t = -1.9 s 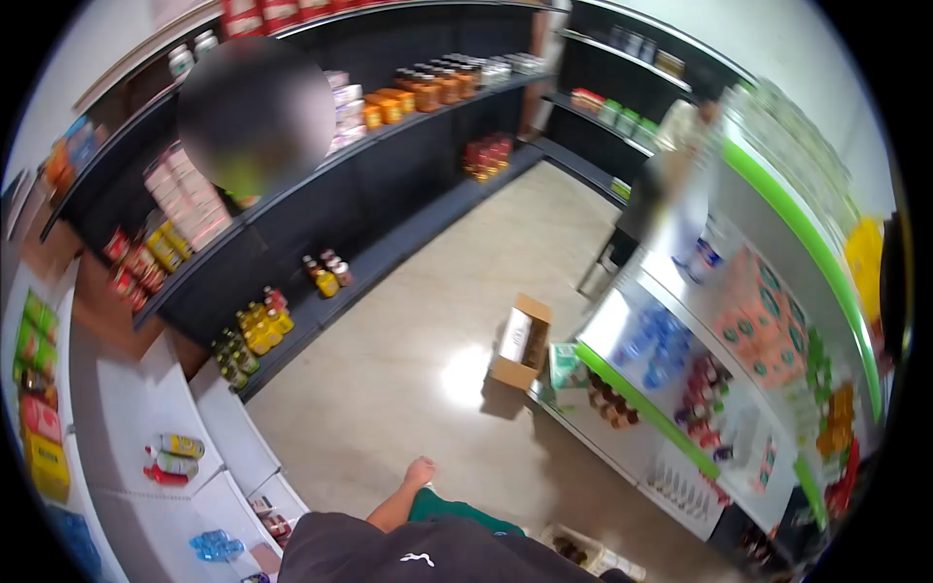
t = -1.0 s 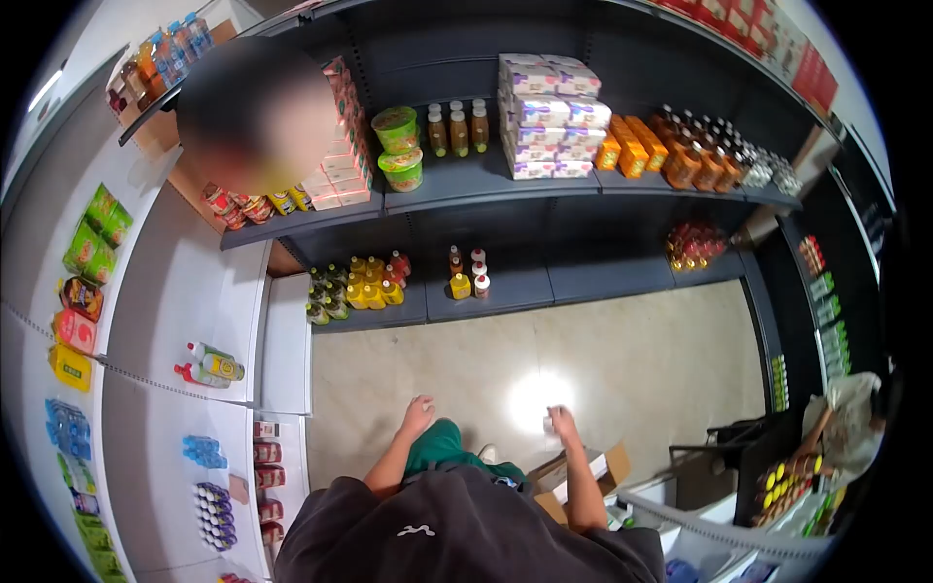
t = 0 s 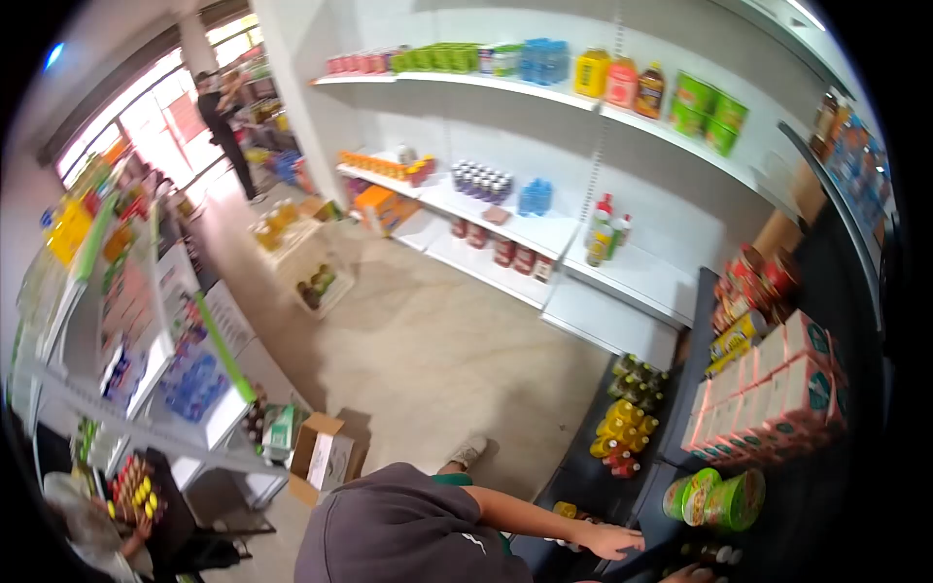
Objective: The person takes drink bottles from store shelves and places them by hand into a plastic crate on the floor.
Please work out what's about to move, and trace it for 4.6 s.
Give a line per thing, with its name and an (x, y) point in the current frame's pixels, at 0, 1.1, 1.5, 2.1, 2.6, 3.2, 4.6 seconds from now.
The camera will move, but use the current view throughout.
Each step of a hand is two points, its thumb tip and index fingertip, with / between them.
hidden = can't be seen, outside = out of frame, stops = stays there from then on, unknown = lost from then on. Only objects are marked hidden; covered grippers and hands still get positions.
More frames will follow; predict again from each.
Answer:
amber tea bottle with white cap: hidden (326, 371) (372, 300) (382, 214) (325, 177) (282, 176) (270, 219)
left hand: (622, 556)/(642, 549) (363, 388)/(357, 370) (394, 327)/(391, 310) (401, 239)/(401, 229) (348, 197)/(347, 190) (302, 189)/(297, 190) (282, 227)/(279, 240)
right hand: (710, 561)/(720, 570) (327, 358)/(336, 355) (382, 282)/(383, 297) (389, 204)/(390, 215) (327, 169)/(331, 176) (279, 177)/(285, 180) (269, 223)/(272, 218)

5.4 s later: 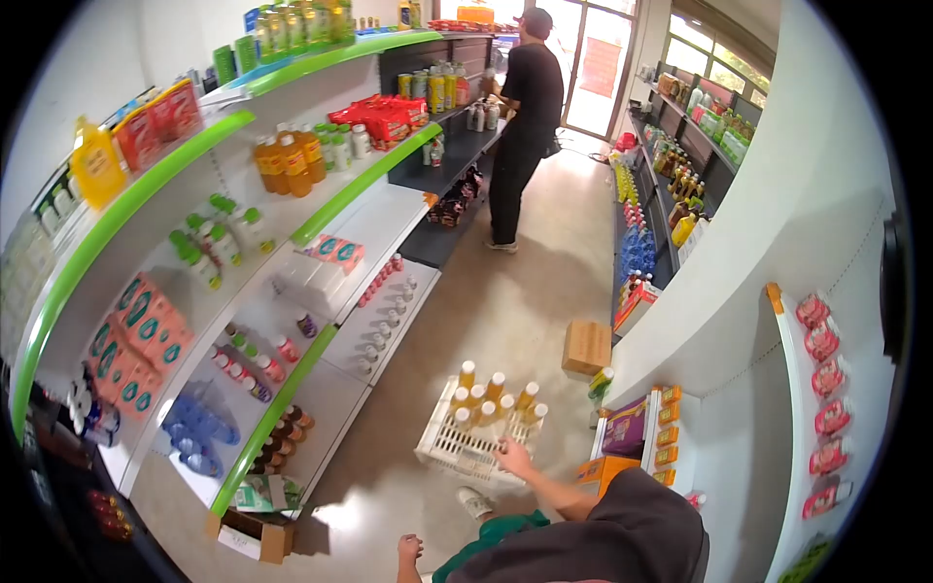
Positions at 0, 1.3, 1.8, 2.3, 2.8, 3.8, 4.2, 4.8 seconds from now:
left hand: (417, 536)/(416, 532) outside unknown
right hand: (495, 451)/(501, 440) outside unknown

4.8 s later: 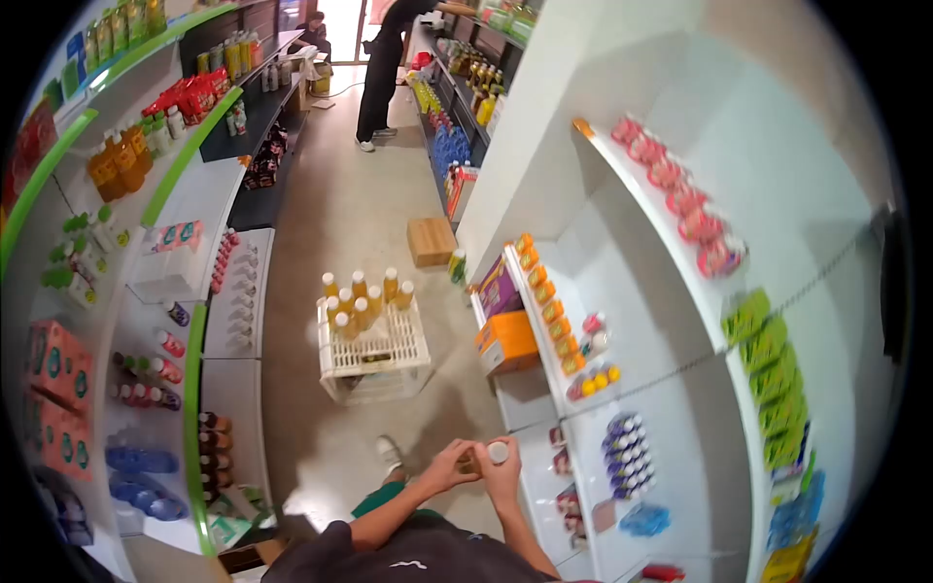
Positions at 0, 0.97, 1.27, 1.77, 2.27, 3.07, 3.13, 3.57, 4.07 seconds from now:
amber tea bottle with white cap: (483, 458) (397, 311) (386, 314) (382, 320) stops
left hand: (481, 487)/(481, 455) (396, 321)/(399, 323) (384, 326)/(390, 327) (375, 329)/(383, 328) (411, 389)/(412, 399) (483, 465)/(486, 473) (489, 482)/(494, 488) (506, 521)/(517, 516) outside
right hand: (485, 455)/(498, 455) (399, 308)/(409, 301) (385, 311)/(395, 304) (372, 314)/(384, 306) (431, 321)/(432, 327) (463, 379)/(469, 380) (453, 404)/(456, 403) (411, 482)/(409, 476) (338, 543)/(340, 534)

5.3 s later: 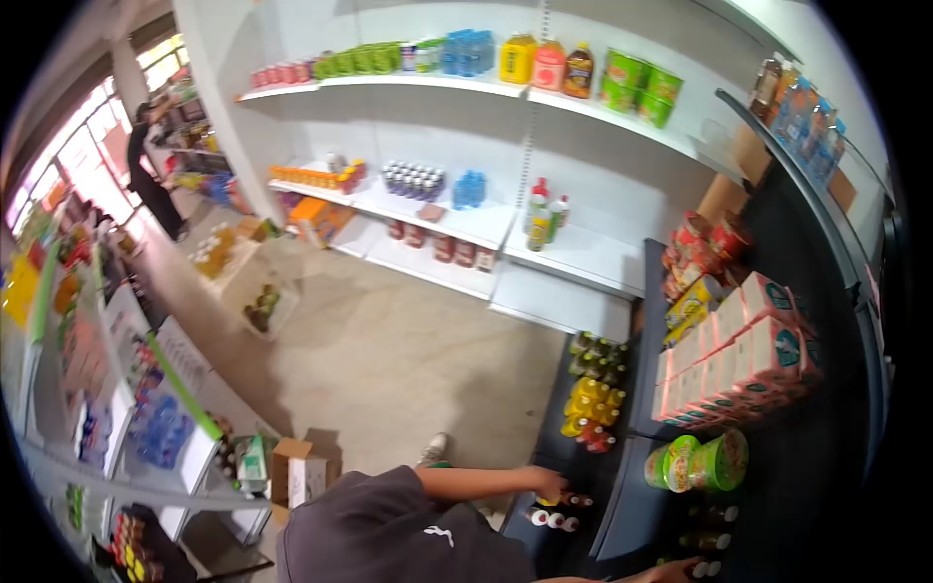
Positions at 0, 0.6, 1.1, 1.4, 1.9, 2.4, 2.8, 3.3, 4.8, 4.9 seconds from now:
amber tea bottle with white cap: (685, 570) (535, 476) (347, 377) (327, 323) (294, 244) (261, 222) (238, 228) (229, 241) stops
left hand: (554, 497)/(557, 492) (530, 490)/(540, 457) (349, 393)/(343, 372) (325, 336)/(315, 319) (302, 250)/(293, 249) (261, 222)/(265, 228) (237, 233)/(246, 231) (231, 250)/(234, 245) unknown
right hand: (701, 556)/(703, 571) (516, 465)/(547, 464) (329, 354)/(338, 350) (320, 298)/(329, 303) (282, 224)/(294, 226) (254, 211)/(262, 206) (230, 219)/(235, 214) (220, 232)/(223, 231) unknown

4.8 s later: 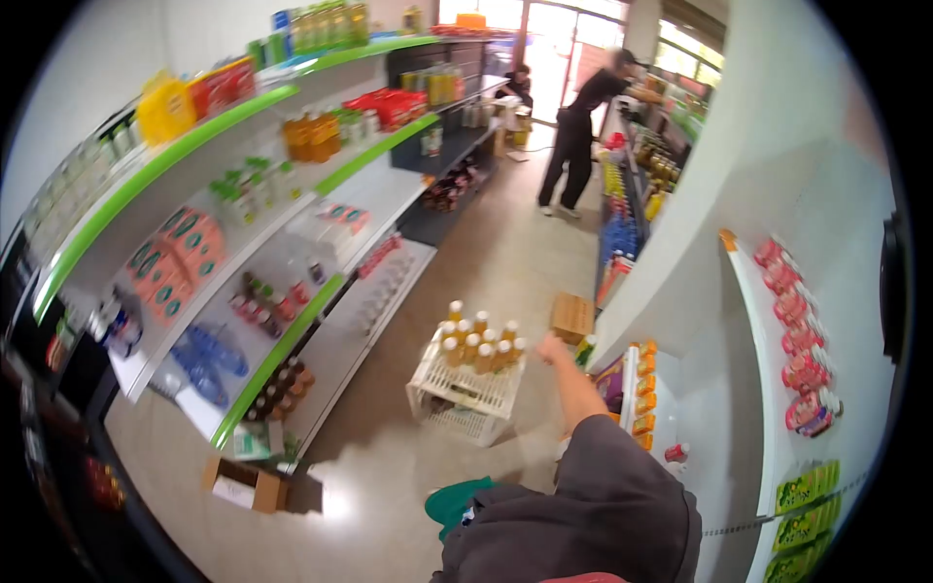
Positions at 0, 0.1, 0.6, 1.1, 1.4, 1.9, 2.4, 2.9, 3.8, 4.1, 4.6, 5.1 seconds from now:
amber tea bottle with white cap: hidden hidden hidden hidden hidden hidden hidden outside outside (446, 554) (510, 416) (502, 380)

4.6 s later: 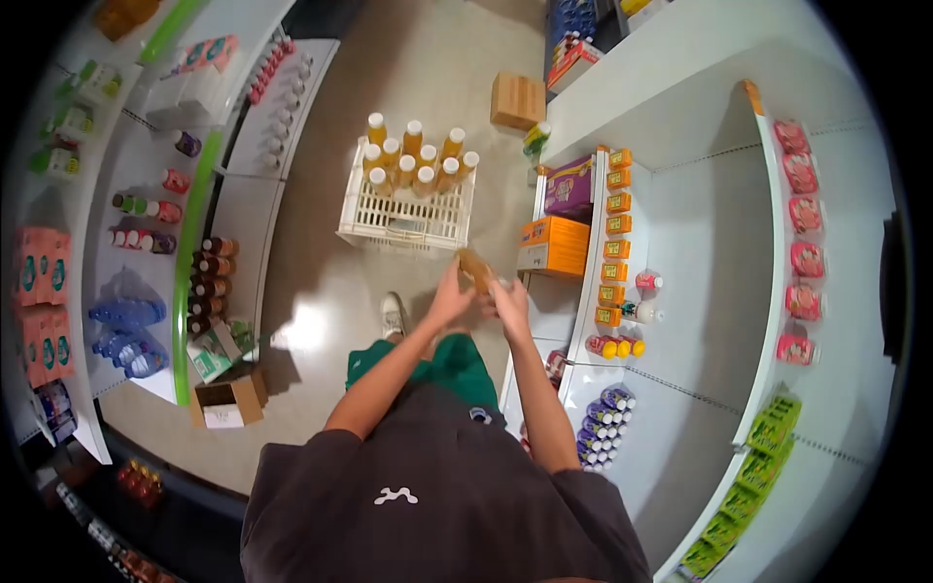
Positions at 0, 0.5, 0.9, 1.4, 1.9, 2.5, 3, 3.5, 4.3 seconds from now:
amber tea bottle with white cap: (475, 273) (453, 207) (460, 194) (460, 194) hidden hidden hidden hidden hidden
left hand: (474, 291)/(458, 258) (454, 204)/(459, 207) (451, 205)/(455, 208) (428, 303)/(411, 302) (434, 510)/(433, 509) (340, 561)/(341, 559) outside outside outside
right hand: (491, 276)/(495, 282) (456, 199)/(461, 219) (460, 195)/(466, 214) (500, 257)/(505, 259) (409, 391)/(416, 385) (261, 495)/(266, 491) outside outside outside

